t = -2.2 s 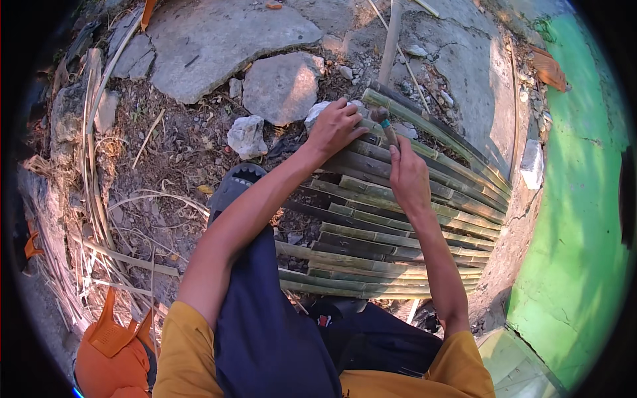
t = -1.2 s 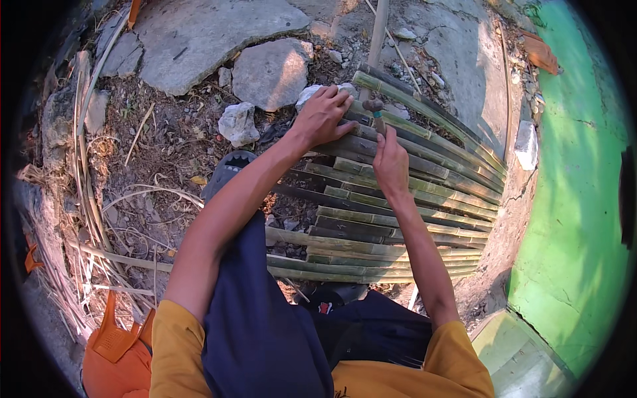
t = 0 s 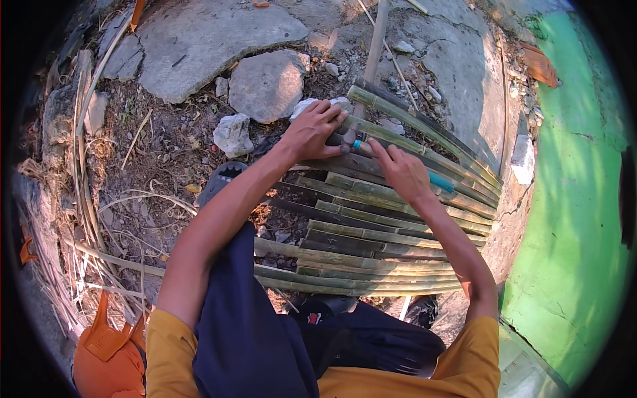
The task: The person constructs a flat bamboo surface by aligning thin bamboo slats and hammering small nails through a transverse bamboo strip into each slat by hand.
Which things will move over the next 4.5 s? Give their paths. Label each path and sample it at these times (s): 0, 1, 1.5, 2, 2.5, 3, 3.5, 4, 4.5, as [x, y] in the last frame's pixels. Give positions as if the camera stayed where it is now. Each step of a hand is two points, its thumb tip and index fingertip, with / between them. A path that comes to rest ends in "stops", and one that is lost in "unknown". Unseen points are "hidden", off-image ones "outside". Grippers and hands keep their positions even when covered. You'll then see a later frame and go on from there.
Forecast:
hammer with teal handle: [383, 156] [406, 144] [398, 143] [380, 144] [390, 149] [385, 147] [385, 147] [390, 142] [381, 141]
left hand: [339, 142]/[345, 109] [357, 129]/[354, 115] [360, 124]/[358, 117] [359, 122]/[356, 116] [361, 123]/[357, 117] [359, 124]/[356, 117] [358, 120]/[355, 114] [362, 122]/[355, 114] [359, 119]/[353, 100]
right hand: [381, 156]/[373, 135] [405, 149]/[407, 139] [398, 148]/[398, 141] [378, 153]/[384, 138] [380, 150]/[388, 136] [381, 153]/[388, 139] [379, 152]/[386, 137] [381, 147]/[389, 135] [377, 147]/[383, 137]

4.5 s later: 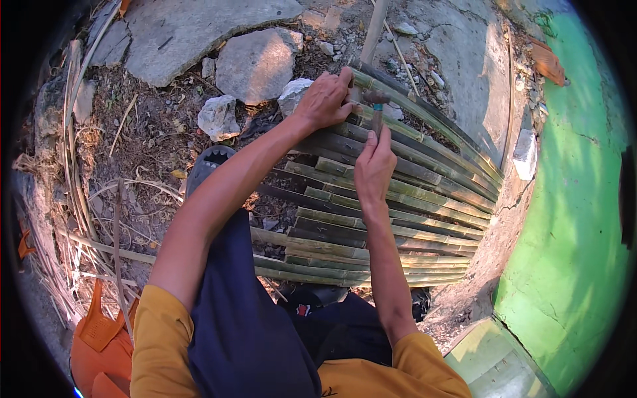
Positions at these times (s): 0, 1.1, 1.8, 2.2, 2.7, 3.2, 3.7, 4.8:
hammer with teal handle: [377, 124] [384, 129] [372, 129] [380, 130] [415, 141] [380, 123] [381, 138] [381, 124]
left hand: [354, 100]/[348, 79] [355, 106]/[348, 81] [341, 132]/[339, 94] [339, 129]/[339, 93] [342, 128]/[343, 92] [336, 130]/[337, 96] stops
right hand: [372, 131]/[380, 120] [378, 130]/[380, 123] [369, 133]/[377, 120] [371, 136]/[380, 126] [387, 131]/[391, 129] [372, 126]/[373, 129] [371, 133]/[372, 136] [381, 129]/[383, 122]

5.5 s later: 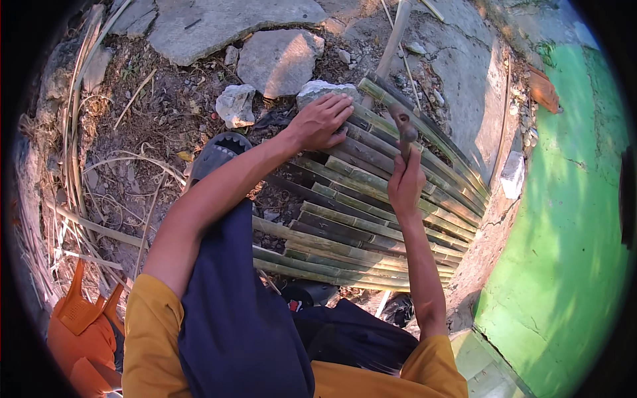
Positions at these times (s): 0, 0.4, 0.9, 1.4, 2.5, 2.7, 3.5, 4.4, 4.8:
hammer with teal handle: [405, 147] [403, 146] [376, 146] [388, 132] [443, 147] [449, 206] [376, 291] [376, 283] [377, 291]
left hand: [342, 131]/[351, 103] [342, 131]/[352, 104] [345, 131]/[352, 104] [341, 128]/[349, 104] [353, 127]/[360, 104] [360, 123]/[359, 103] [351, 109]/[353, 89] [344, 105]/[335, 88] [343, 101]/[336, 86]
right hand: [399, 149]/[401, 138] [390, 146]/[392, 141] [374, 144]/[375, 150] [384, 132]/[382, 141] [437, 149]/[436, 156] [451, 215]/[450, 220] [375, 290]/[368, 289] stops

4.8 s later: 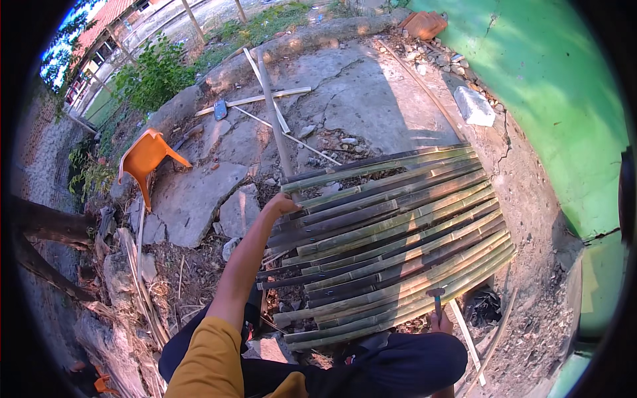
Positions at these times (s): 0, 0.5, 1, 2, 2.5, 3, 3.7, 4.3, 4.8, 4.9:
hammer with teal handle: [438, 309] [437, 310] hidden hidden hidden hidden [424, 345] [435, 339] hidden hidden
green bamboo slat: [380, 166] [380, 166] [379, 168] [380, 173] [382, 177] stops
left hand: [295, 207]/[288, 200] [288, 202]/[282, 197] [290, 198]/[283, 191] [285, 201]/[283, 191] [288, 196]/[289, 194] [289, 189]/[286, 188] [281, 194]/[279, 187] [285, 194]/[283, 188] [290, 197]/[286, 187] [292, 198]/[286, 188]

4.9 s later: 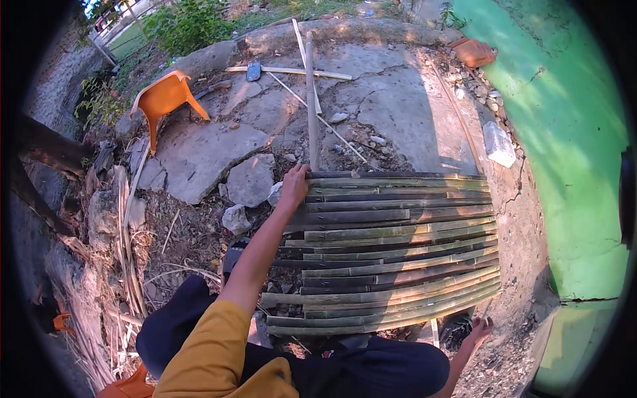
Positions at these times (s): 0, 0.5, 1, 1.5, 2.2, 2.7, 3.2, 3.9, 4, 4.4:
left hand: [305, 180]/[303, 169] [308, 182]/[306, 178] [309, 186]/[307, 176] [310, 186]/[307, 176] [313, 186]/[309, 177] stops
right hand: [480, 313]/[485, 311] [384, 198]/[385, 189] [324, 183]/[320, 177] [321, 179]/[319, 175] [318, 178]/[321, 177] [319, 180]/[322, 177] [319, 178]/[321, 175] [319, 175]/[323, 171] stops

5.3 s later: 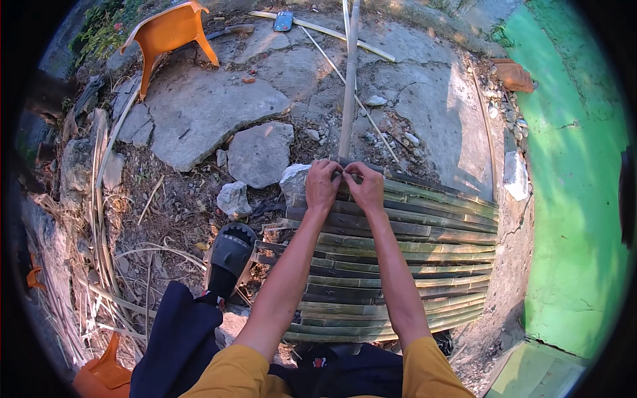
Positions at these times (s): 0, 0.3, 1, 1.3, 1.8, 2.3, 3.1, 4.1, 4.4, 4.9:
hammer with teal handle: hidden hidden hidden hidden hidden hidden hidden [412, 362] [457, 299] [360, 187]
right hand: [345, 170]/[348, 166] [346, 171]/[348, 166] [345, 172]/[347, 167] [344, 172]/[346, 167] [344, 169]/[346, 167] [344, 169]/[345, 167] [458, 254]/[461, 248] [409, 365]/[412, 362] [453, 301]/[448, 301] [361, 196]/[363, 189]

